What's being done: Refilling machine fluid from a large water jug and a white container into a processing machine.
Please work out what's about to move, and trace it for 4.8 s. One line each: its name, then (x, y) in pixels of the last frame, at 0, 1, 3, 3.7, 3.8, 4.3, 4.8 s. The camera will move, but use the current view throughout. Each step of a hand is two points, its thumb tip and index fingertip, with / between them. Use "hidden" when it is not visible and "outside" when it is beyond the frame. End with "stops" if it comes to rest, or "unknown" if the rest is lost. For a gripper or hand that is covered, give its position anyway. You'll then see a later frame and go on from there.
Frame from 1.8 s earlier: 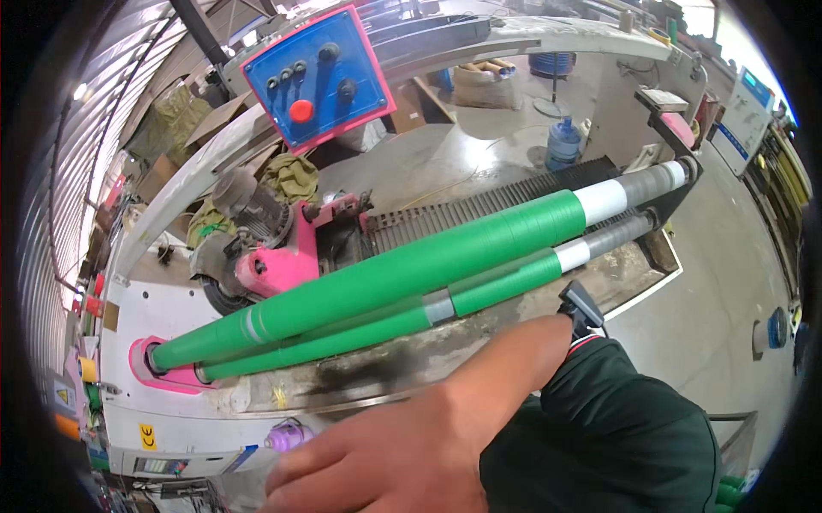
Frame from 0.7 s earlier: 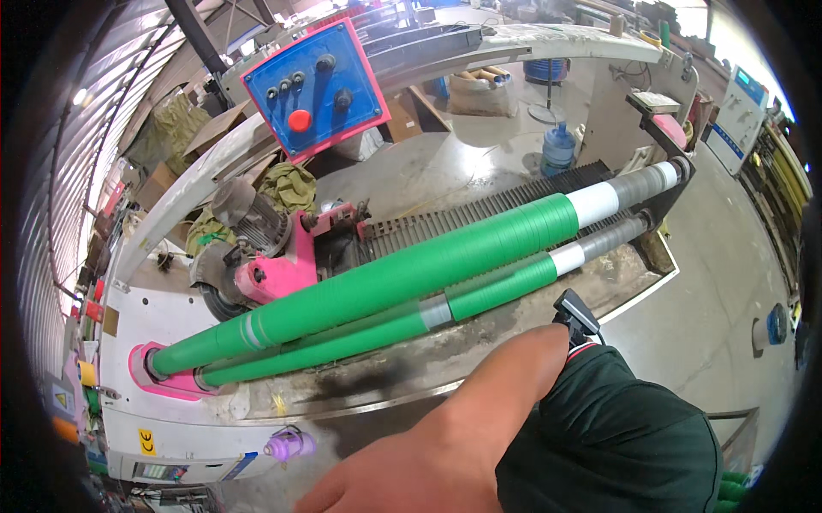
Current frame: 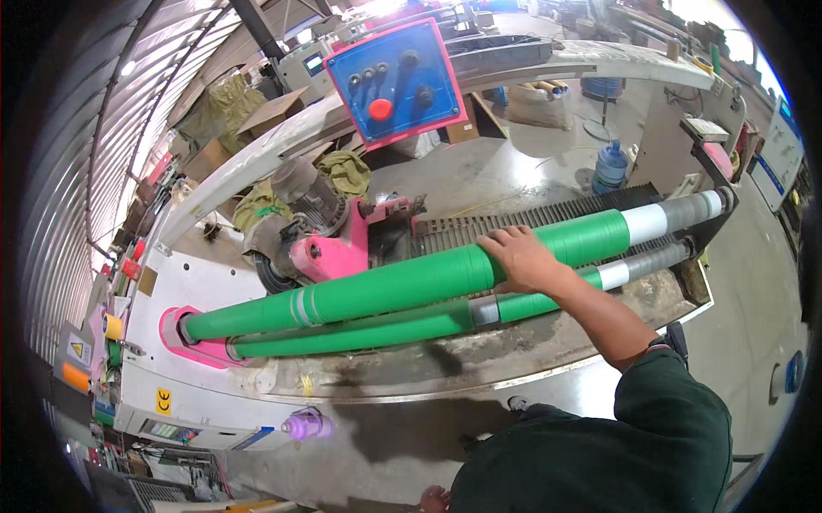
thick green tape log, partly sliced: (417, 281) (389, 287) (381, 288) (381, 291) (385, 288) (387, 289) (378, 292)
left hand: (435, 483)/(436, 482) (445, 484)/(441, 480) (447, 485)/(442, 480) (441, 487)/(447, 484) (441, 482)/(448, 481) (438, 478)/(442, 476) (451, 483)/(456, 481)
right hand: (500, 283)/(481, 241) (492, 288)/(462, 244) (484, 290)/(460, 242) (475, 292)/(458, 245) (481, 291)/(463, 245) (475, 293)/(460, 249) (476, 293)/(456, 249)

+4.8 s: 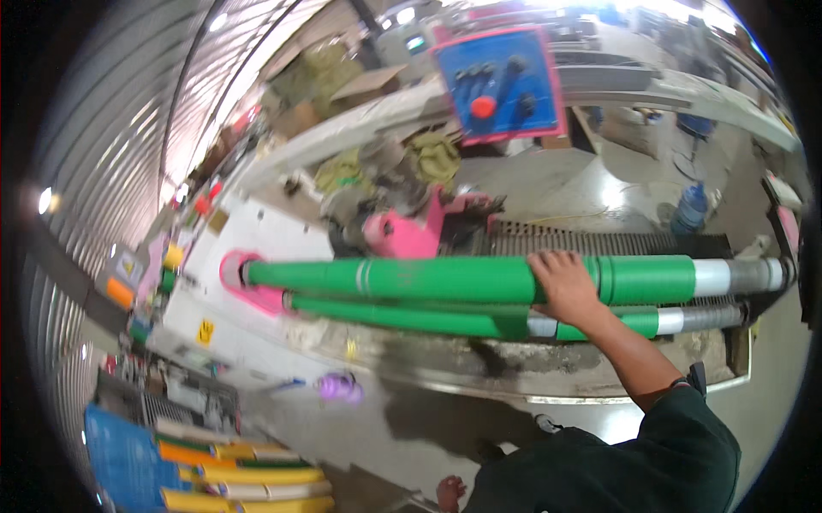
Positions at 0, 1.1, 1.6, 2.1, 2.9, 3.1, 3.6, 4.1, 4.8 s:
thick green tape log, partly sliced: (452, 280) (463, 248) (477, 266) (485, 284) (490, 274) (485, 270) (490, 273) stops
left hand: (453, 478)/(459, 478) (418, 499)/(419, 495) (384, 466)/(383, 464) (353, 423)/(357, 421) (344, 402)/(346, 402) stops
right hand: (542, 305)/(534, 258) (450, 293)/(437, 247) (440, 297)/(428, 249) (413, 299)/(401, 255) (416, 296)/(403, 255) (411, 294)/(396, 253) (416, 296)/(404, 254) unknown

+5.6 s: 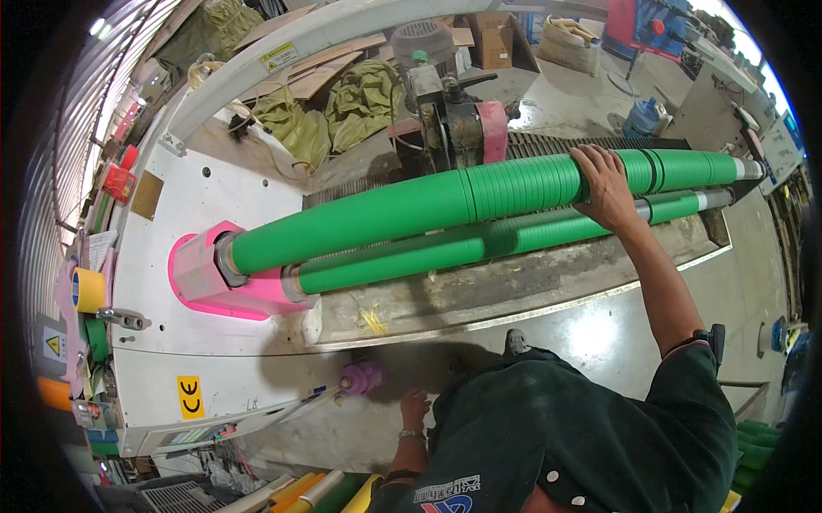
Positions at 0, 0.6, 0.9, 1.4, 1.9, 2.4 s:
left hand: (424, 392)/(421, 389) (429, 395)/(428, 393) (431, 398)/(430, 396) (429, 372)/(428, 367) (467, 319)/(467, 319) (501, 313)/(499, 318)
right hand: (581, 202)/(576, 150) (581, 202)/(576, 151) (576, 263)/(580, 218) (576, 380)/(582, 382) (602, 361)/(607, 359) (572, 434)/(574, 438)

